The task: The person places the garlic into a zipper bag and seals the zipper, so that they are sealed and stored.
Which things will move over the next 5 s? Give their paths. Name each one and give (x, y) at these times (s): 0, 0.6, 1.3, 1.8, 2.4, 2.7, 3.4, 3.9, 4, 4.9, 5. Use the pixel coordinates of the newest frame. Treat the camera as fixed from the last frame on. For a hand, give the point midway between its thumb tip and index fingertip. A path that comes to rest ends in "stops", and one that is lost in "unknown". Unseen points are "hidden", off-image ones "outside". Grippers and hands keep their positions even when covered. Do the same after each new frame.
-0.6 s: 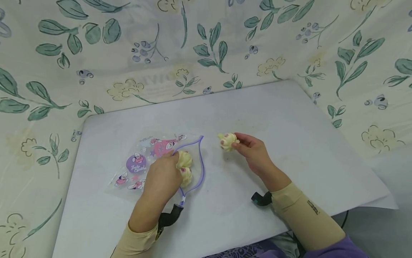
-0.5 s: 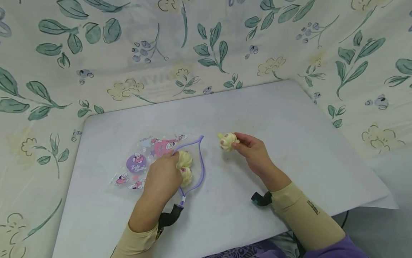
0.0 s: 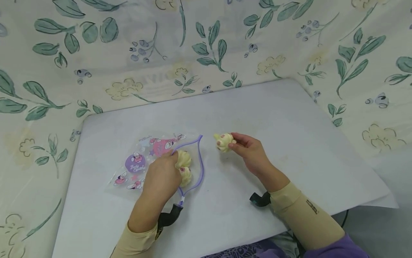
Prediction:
clear printed zipper bag with purple zip: (157, 161) (157, 161) (156, 161) (157, 161) (157, 161) (157, 161) (157, 162) (155, 162) (155, 162) (182, 164) (183, 165)
pale yellow garlic bulb: (224, 143) (221, 143) (215, 145) (212, 147) (210, 148) (211, 149) (193, 165) (187, 165) (190, 167) (202, 185) (200, 183)
left hand: (166, 160) (165, 159) (166, 159) (166, 160) (167, 160) (167, 160) (167, 160) (166, 160) (166, 160) (184, 168) (183, 167)
right hand: (219, 140) (216, 142) (210, 143) (208, 145) (205, 146) (206, 147) (188, 162) (185, 166) (189, 163) (207, 160) (208, 159)

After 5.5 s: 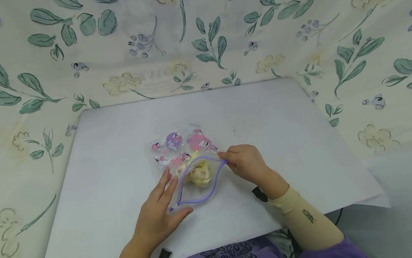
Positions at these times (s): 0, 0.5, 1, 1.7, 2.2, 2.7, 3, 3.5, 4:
clear printed zipper bag with purple zip: (185, 162) (189, 162) (193, 153) (194, 148) stops
pale yellow garlic bulb: (200, 176) (204, 176) (199, 163) hidden hidden hidden hidden hidden hidden
left hand: (176, 189) (168, 193) (148, 185) (154, 184) (155, 189) (154, 188) (152, 188) (150, 187) (148, 186)
right hand: (211, 156) (219, 158) (226, 161) (199, 175) (162, 185) (161, 187) (164, 186) (191, 177) (218, 170)

